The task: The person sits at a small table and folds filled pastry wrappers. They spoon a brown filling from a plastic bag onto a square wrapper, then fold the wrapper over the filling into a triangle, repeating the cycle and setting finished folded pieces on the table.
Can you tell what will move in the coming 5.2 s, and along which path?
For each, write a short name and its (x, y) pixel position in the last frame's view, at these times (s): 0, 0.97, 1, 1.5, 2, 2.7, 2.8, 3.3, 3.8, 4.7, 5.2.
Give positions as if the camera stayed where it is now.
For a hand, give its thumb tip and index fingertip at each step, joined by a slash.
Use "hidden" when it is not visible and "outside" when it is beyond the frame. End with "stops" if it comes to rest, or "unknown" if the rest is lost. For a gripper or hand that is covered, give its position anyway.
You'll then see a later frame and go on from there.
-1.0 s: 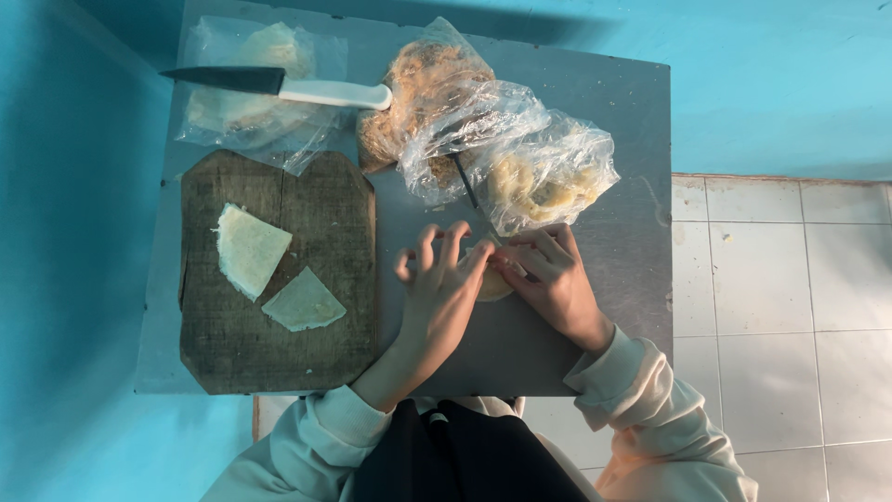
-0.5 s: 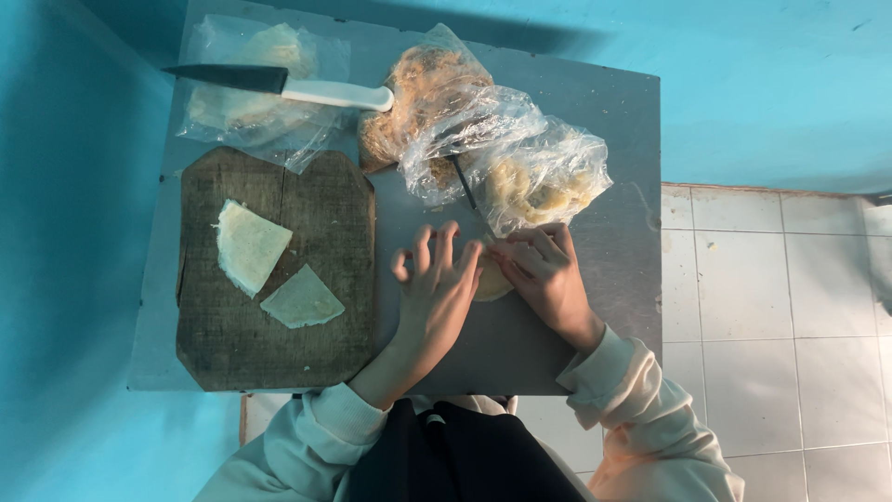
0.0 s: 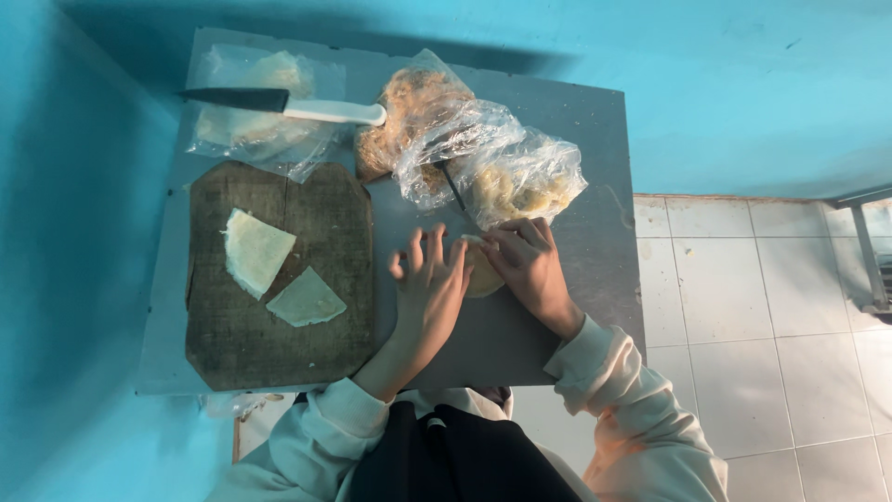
small black spoon: (452, 185) (452, 185) (452, 185) (452, 185) (452, 185) (452, 185) (452, 185) (452, 185) (446, 186) (458, 161) (453, 156)
left hand: (466, 264)/(458, 243) (474, 288)/(472, 277) (474, 288)/(472, 277) (467, 288)/(465, 277) (464, 285)/(464, 275) (458, 286)/(460, 274) (454, 284)/(455, 273) (454, 282)/(445, 265) (445, 279)/(445, 260) (456, 278)/(444, 275) (455, 275)/(441, 278)
right hand: (487, 249)/(490, 232) (514, 383)/(510, 376) (512, 372)/(504, 360) (497, 318)/(488, 302) (499, 312)/(493, 301) (545, 435)/(539, 432) (566, 458)/(562, 454) (494, 270)/(493, 258) (447, 206)/(444, 180) (459, 164)/(453, 147) (461, 162)/(454, 149)

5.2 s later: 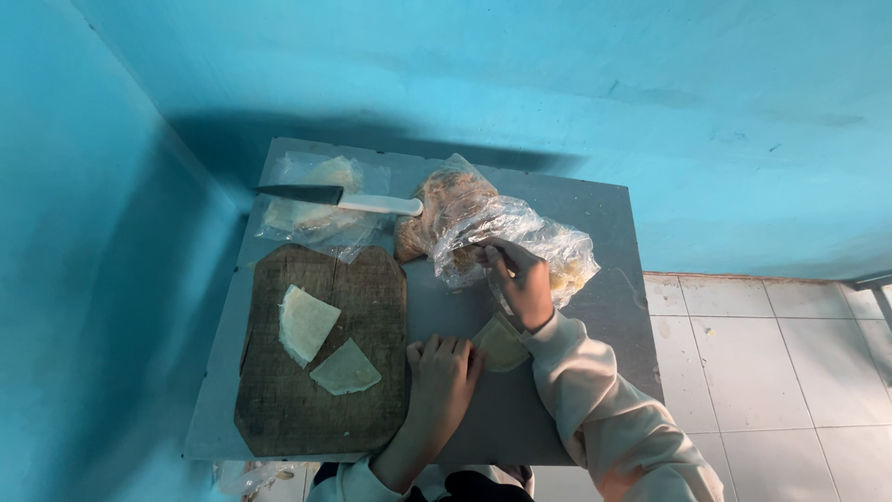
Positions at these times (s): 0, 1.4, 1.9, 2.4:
small black spoon: (482, 245) (534, 305) (535, 346) (528, 353)
left hand: (484, 356)/(471, 359) (488, 363)/(477, 342) (482, 372)/(482, 347) (491, 370)/(489, 359)
right hand: (491, 252)/(485, 241) (573, 306)/(558, 302) (573, 351)/(560, 346) (564, 365)/(553, 361)

